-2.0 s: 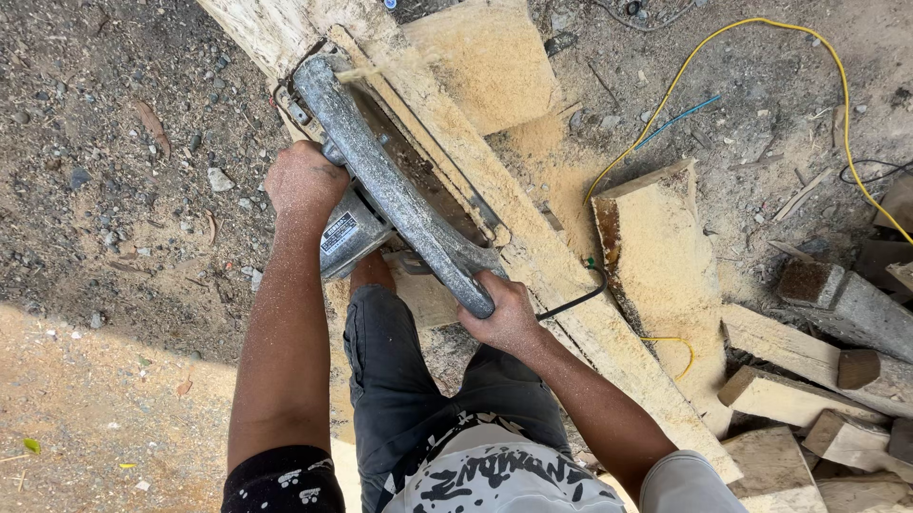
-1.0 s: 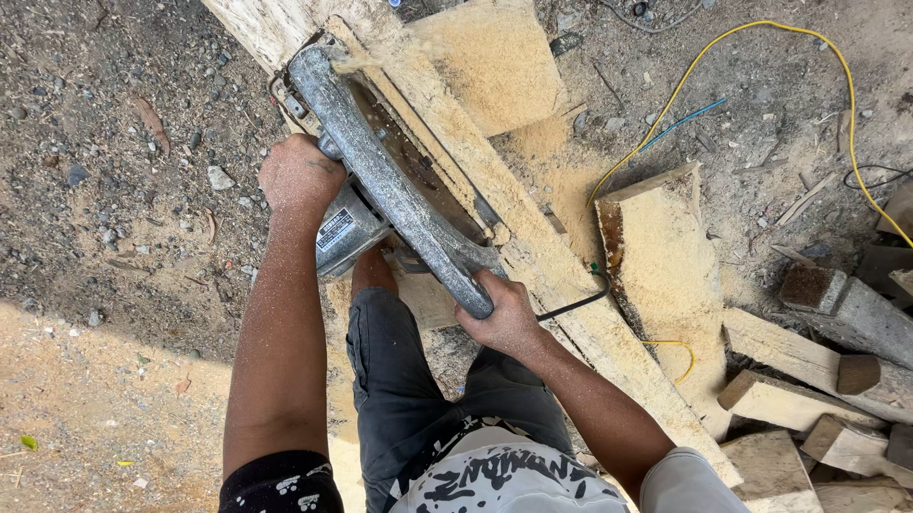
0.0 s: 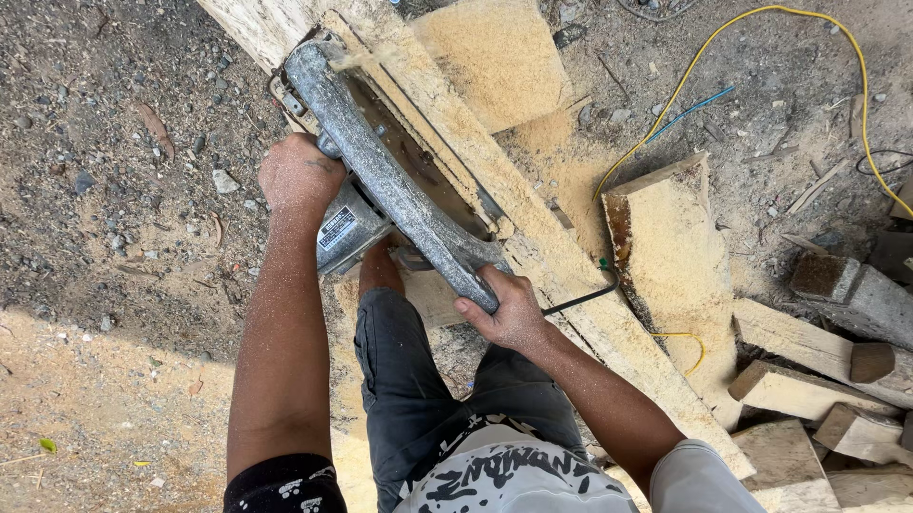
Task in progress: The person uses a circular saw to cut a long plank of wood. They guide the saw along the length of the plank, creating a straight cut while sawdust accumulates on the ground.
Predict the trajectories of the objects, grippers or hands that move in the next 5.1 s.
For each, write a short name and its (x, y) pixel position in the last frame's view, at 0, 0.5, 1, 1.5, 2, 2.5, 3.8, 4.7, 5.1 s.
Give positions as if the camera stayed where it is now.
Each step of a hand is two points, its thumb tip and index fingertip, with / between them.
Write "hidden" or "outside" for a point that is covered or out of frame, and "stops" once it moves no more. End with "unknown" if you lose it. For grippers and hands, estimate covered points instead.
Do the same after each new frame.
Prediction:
gray metal circular saw: (381, 182) (379, 181) (378, 176) (376, 178) (376, 176) (374, 172) (369, 167) stops
left hand: (335, 169)/(317, 163) (333, 166)/(316, 162) (334, 162)/(315, 158) (332, 161)/(313, 154) (328, 158)/(312, 153) (328, 156)/(308, 149) stops

